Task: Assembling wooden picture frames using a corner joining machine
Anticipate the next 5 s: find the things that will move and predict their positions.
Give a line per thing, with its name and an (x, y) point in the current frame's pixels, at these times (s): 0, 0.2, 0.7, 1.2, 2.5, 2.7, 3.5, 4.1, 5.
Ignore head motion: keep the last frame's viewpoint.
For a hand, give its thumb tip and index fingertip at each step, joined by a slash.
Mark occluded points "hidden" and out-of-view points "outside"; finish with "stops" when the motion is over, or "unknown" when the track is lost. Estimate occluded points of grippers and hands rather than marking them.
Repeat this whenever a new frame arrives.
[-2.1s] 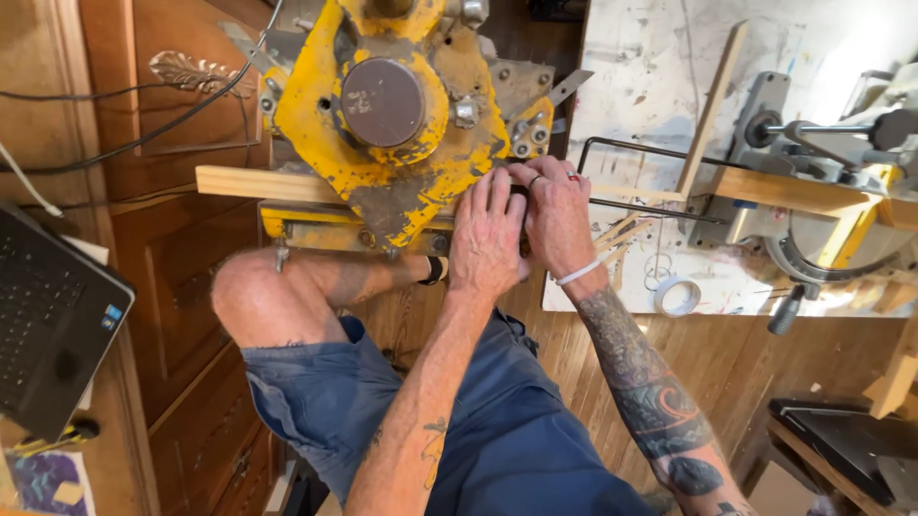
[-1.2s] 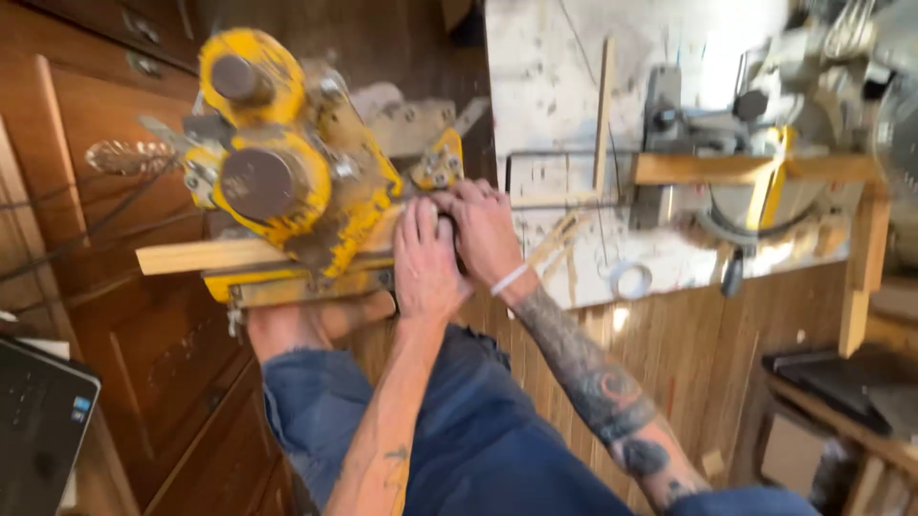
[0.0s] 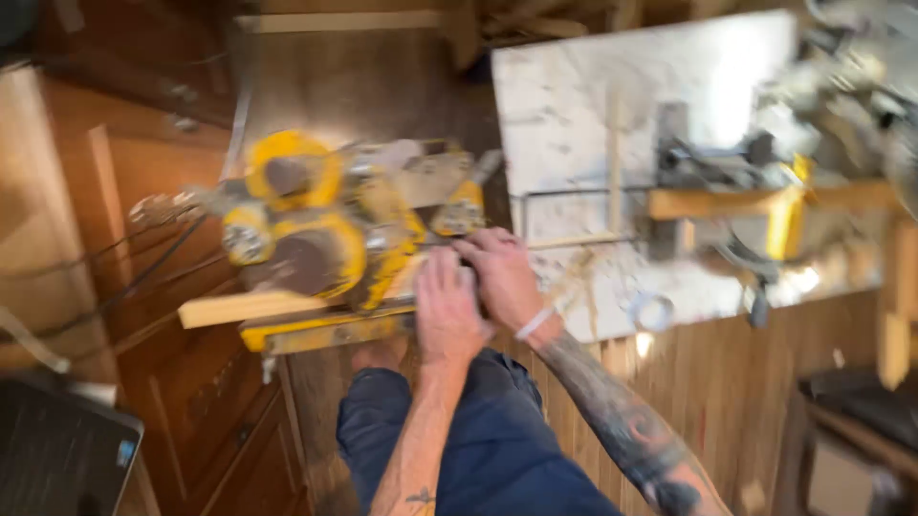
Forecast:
L-shaped wooden frame piece: (615, 234) (613, 238) (605, 232) (605, 235) (657, 269) (661, 276) (655, 270) (646, 269) (648, 262)
left hand: (486, 299)/(472, 274) (486, 297)/(466, 274) (490, 299)/(464, 276) (489, 298)/(464, 283) (508, 321)/(502, 295) (506, 325)/(499, 298) (504, 313)/(498, 288) (502, 300)/(496, 277) (484, 288)/(482, 269)
right hand: (469, 261)/(451, 248) (473, 264)/(452, 244) (476, 260)/(453, 247) (470, 254)/(454, 249) (527, 306)/(512, 308) (526, 307)/(515, 309) (521, 299)/(505, 298) (519, 289)/(498, 286) (507, 283)/(486, 278)

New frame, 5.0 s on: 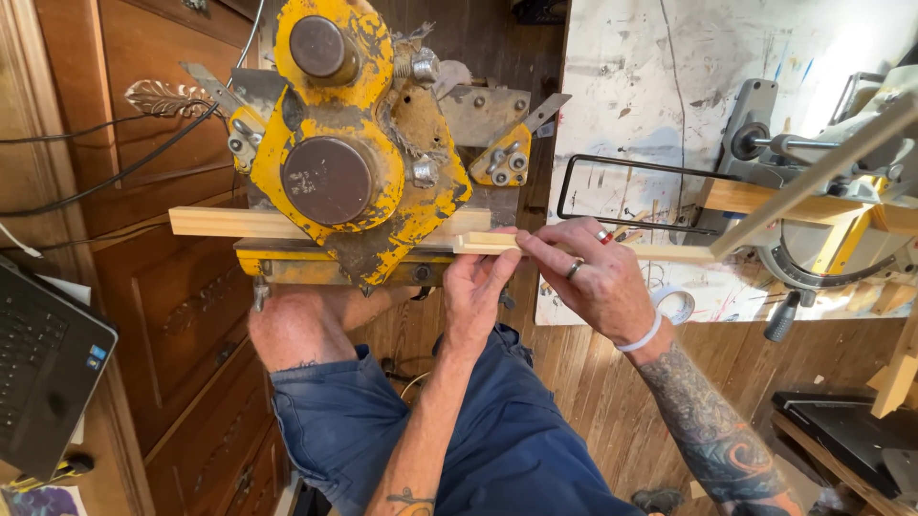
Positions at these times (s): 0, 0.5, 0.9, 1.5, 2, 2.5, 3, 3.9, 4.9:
L-shaped wooden frame piece: (716, 252) (697, 232) (663, 204) (662, 208) (663, 209) (664, 209) (661, 208) (655, 209) (660, 215)
left hand: (513, 252)/(512, 230) (499, 254)/(505, 227) (503, 245)/(488, 201) stops
right hand: (541, 250)/(521, 241) (530, 217)/(509, 203) (504, 211)/(485, 196) (501, 211)/(479, 195) (501, 210)/(479, 195) (498, 212)/(480, 195) (495, 210)/(481, 195) (494, 206)/(478, 195) (502, 210)/(479, 197)

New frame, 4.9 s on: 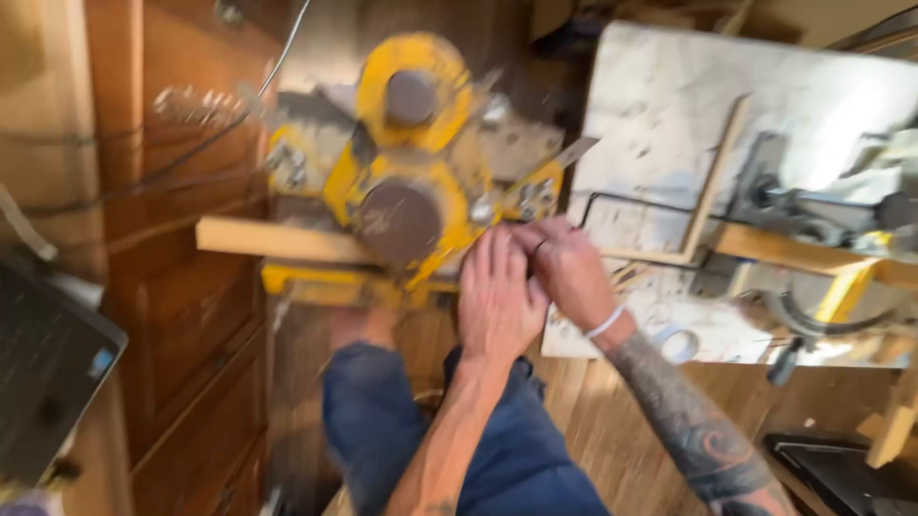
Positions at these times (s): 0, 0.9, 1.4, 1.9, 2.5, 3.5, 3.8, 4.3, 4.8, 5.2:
L-shaped wooden frame piece: (686, 257) (680, 247) (681, 248) (679, 252) (687, 258) (687, 261) (684, 250) (684, 250) (740, 296) (785, 351)
left hand: (528, 274)/(511, 233) (527, 276)/(510, 234) (524, 276)/(508, 236) (525, 274)/(508, 236) (528, 272)/(511, 235) (528, 276)/(512, 234) (529, 275)/(511, 233) (531, 274)/(511, 235) (562, 322)/(541, 313) (572, 382)/(554, 344)
right hand: (527, 239)/(504, 225) (522, 240)/(508, 226) (520, 239)/(506, 226) (521, 239)/(502, 228) (523, 236)/(501, 227) (526, 243)/(501, 228) (523, 239)/(503, 226) (522, 236)/(505, 224) (570, 269)/(546, 254) (616, 368)/(616, 356)

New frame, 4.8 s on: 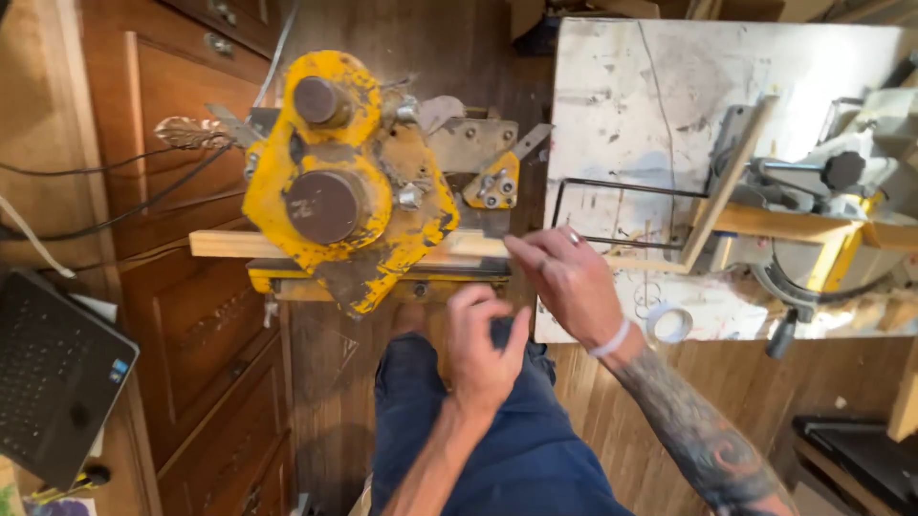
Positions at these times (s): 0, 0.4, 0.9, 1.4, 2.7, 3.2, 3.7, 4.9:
L-shaped wooden frame piece: (684, 267) (702, 309) (688, 321) (710, 316) (717, 317) stops
left hand: (521, 304)/(499, 296) (517, 354)/(501, 321) (520, 373)/(510, 340) (519, 372)/(512, 339) (521, 362)/(515, 332) (522, 357)/(515, 327) (530, 359)/(519, 323) (509, 304)/(501, 276)
right hand: (527, 255)/(503, 242) (554, 337)/(547, 324) (556, 353)/(557, 342) (555, 354)/(561, 342) (558, 350)/(550, 338) (559, 347)/(551, 333) (568, 346)/(545, 342) (550, 302)/(530, 292)

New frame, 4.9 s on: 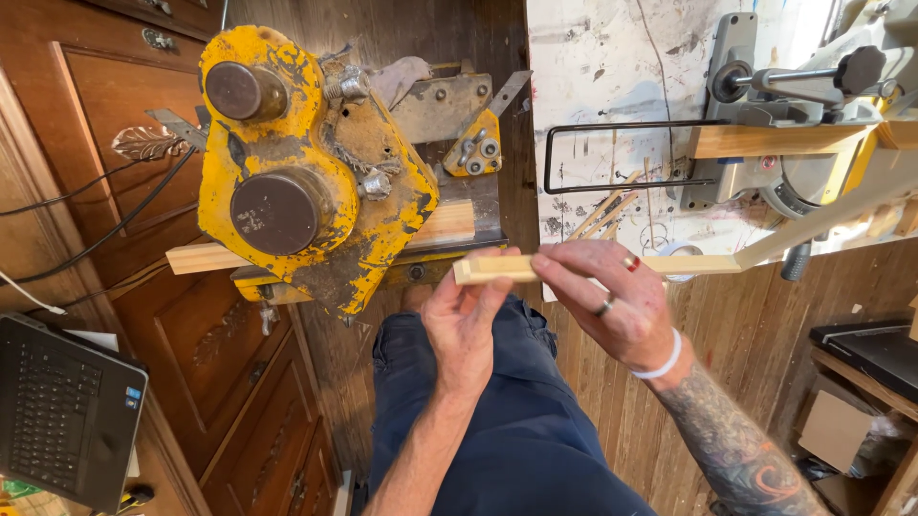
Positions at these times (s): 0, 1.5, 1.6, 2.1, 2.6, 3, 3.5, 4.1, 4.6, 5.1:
L-shaped wooden frame piece: (739, 264) (645, 164) (646, 165) (638, 168) (637, 171) (631, 172) (633, 174) (634, 163) (646, 175) (653, 178)
left hand: (509, 276)/(497, 248) (510, 253)/(465, 191) (510, 252)/(465, 192) (506, 253)/(463, 197) (506, 252)/(460, 195) (506, 252)/(460, 198) (509, 253)/(468, 201) (508, 245)/(466, 194) (511, 250)/(469, 200) (515, 253)/(467, 197)
right hand: (552, 269)/(528, 263) (477, 195)/(463, 187) (477, 195)/(463, 186) (477, 197)/(461, 188) (482, 195)/(460, 188) (481, 195)/(470, 195) (485, 196)/(481, 203) (488, 200)/(471, 197) (489, 201)/(466, 194) (487, 195)/(464, 192)

